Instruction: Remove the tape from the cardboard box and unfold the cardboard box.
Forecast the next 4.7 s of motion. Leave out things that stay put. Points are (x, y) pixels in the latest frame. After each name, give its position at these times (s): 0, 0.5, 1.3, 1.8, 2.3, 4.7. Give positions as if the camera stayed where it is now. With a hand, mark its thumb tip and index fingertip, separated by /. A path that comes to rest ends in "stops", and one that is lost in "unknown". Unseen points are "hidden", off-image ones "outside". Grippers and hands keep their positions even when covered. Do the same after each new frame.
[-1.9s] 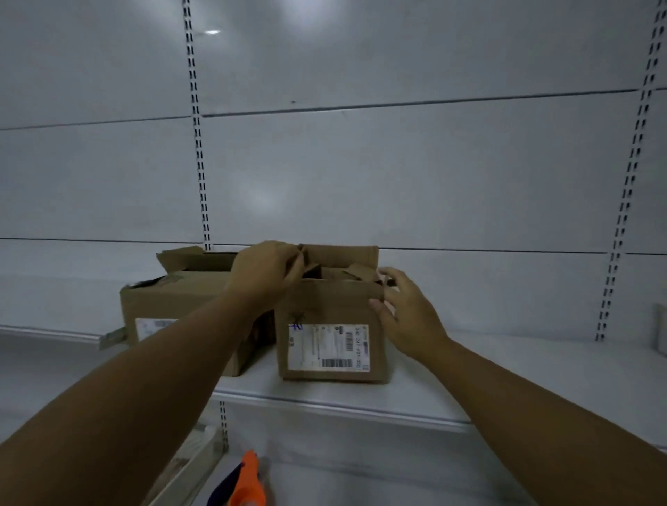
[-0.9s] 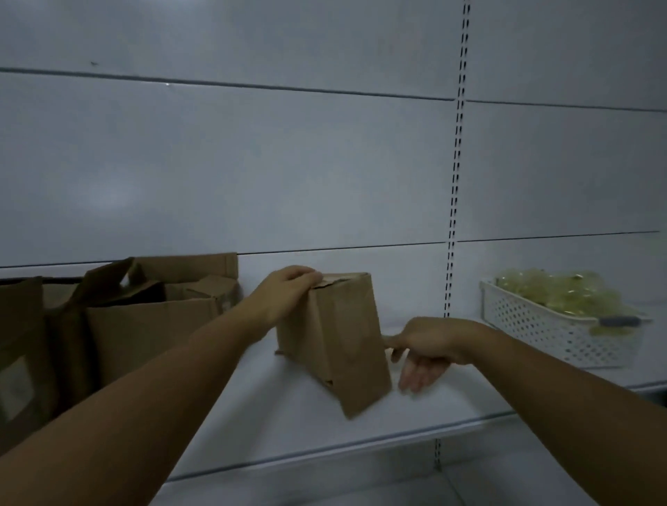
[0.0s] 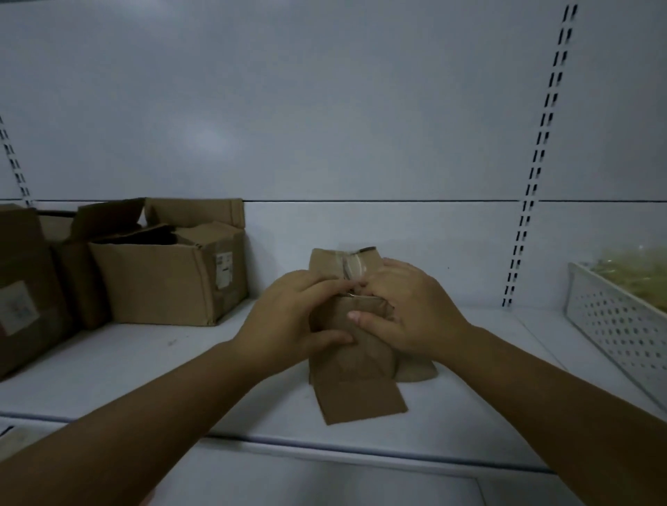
small cardboard box with blue-marked shipping label: (354, 334) (357, 329) (351, 313) (357, 298) (357, 298) (363, 359)
strip of clear packing tape: (352, 267) (355, 266) (211, 163) (359, 127) outside hidden
left hand: (356, 334)/(355, 279) (350, 305)/(359, 273) (200, 144)/(218, 154) (300, 63)/(353, 64) outside (254, 312)/(260, 310)
right hand: (347, 311)/(358, 296) (350, 331)/(352, 263) (413, 334)/(390, 305) (400, 179)/(406, 167) outside (326, 350)/(309, 356)

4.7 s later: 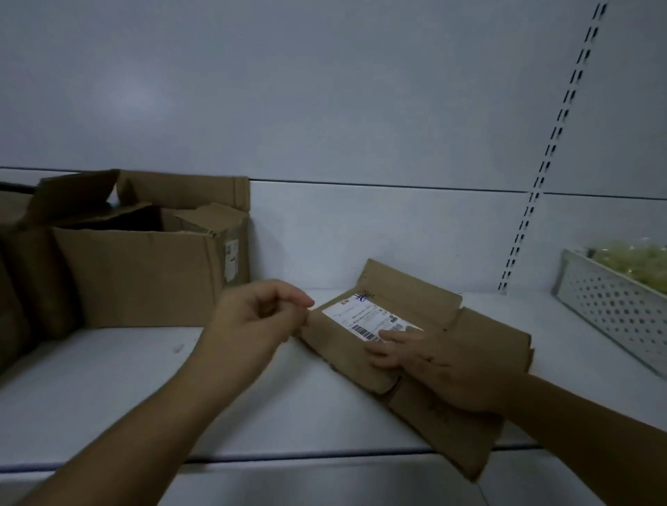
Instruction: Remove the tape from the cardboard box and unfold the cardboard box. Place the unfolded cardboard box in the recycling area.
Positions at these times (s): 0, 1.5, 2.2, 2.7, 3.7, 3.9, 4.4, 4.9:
small cardboard box with blue-marked shipping label: (417, 355) outside outside outside outside outside hidden hidden
left hand: (302, 311)/(315, 310) outside outside outside outside outside outside unknown
right hand: (399, 351)/(355, 354) outside unknown

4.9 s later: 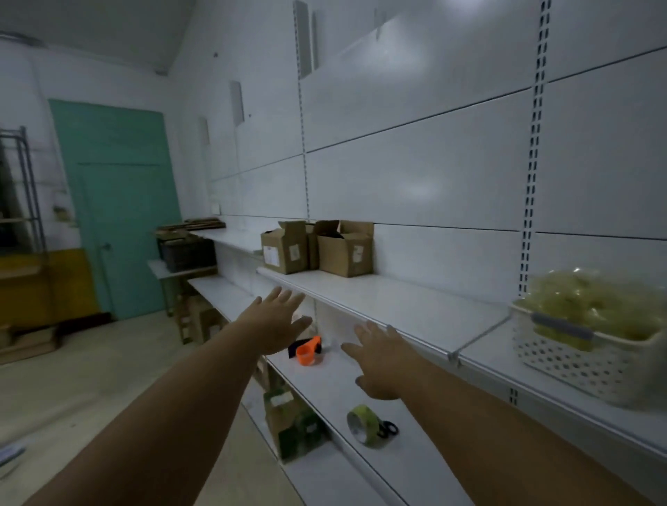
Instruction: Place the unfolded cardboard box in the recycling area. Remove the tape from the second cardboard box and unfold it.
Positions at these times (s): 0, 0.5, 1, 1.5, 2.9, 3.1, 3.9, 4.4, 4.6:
cardboard box with number 1 label and red-edged sticker: (346, 250) (346, 250) (346, 250) (343, 252) (341, 266) stops
strip of clear packing tape: hidden hidden hidden hidden (339, 243) (339, 244) (333, 242) (329, 240) (326, 238)
left hand: (309, 318)/(303, 288) (266, 264)/(262, 248) (295, 262)/(297, 252) (317, 263)/(322, 255) (333, 241)/(337, 236) (335, 241)/(340, 239) stops
right hand: (355, 371)/(339, 335) (320, 308)/(312, 287) (334, 269)/(340, 251) (342, 243)/(349, 242) (329, 264)/(330, 251) (326, 254)/(329, 252) (328, 256)/(332, 254) (324, 249)/(328, 253) (321, 243)/(325, 248)

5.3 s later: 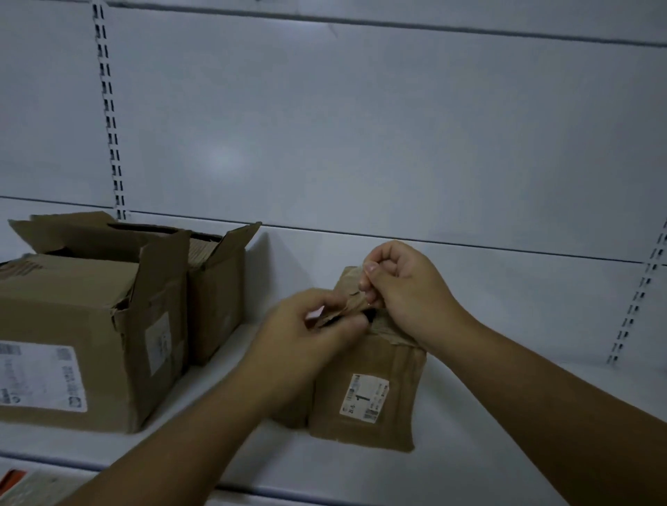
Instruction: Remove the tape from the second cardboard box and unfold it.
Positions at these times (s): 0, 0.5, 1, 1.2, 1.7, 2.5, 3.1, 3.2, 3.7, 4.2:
cardboard box with number 1 label and red-edged sticker: (363, 360) (367, 357) (382, 358) (370, 388) (410, 375) outside outside outside outside (551, 404)
strip of clear packing tape: (360, 282) (391, 274) (456, 242) (501, 245) (648, 304) outside outside outside hidden hidden
left hand: (363, 318)/(362, 303) (361, 342)/(362, 318) (410, 315)/(384, 331) (416, 297)/(368, 306) (456, 299)/(439, 296) outside outside outside outside (574, 471)/(582, 416)
right hand: (367, 261)/(362, 268) (404, 263)/(403, 257) (483, 213)/(449, 226) (509, 229)/(499, 255) (633, 261)/(626, 290) outside outside outside outside (533, 312)/(564, 349)

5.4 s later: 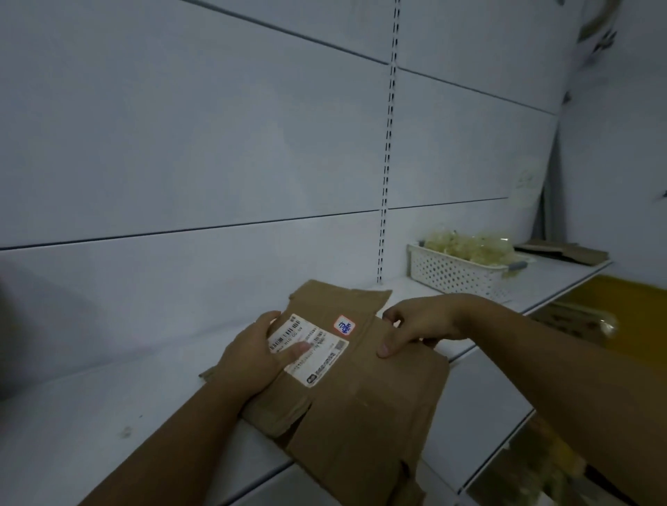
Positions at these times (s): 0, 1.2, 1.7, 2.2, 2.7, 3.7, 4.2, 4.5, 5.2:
cardboard box with number 1 label and red-edged sticker: (339, 386) outside outside outside (626, 244) (558, 259) (555, 259) (548, 262) (533, 270)
left hand: (309, 342)/(287, 313) (659, 310)/(639, 318) outside outside/(663, 252) (583, 219)/(579, 214) (554, 256)/(534, 245) (538, 228)/(525, 240) unknown
right hand: (376, 356)/(378, 345) outside outside outside (652, 210)/(653, 210) (568, 225)/(561, 226) (552, 233)/(548, 242) unknown

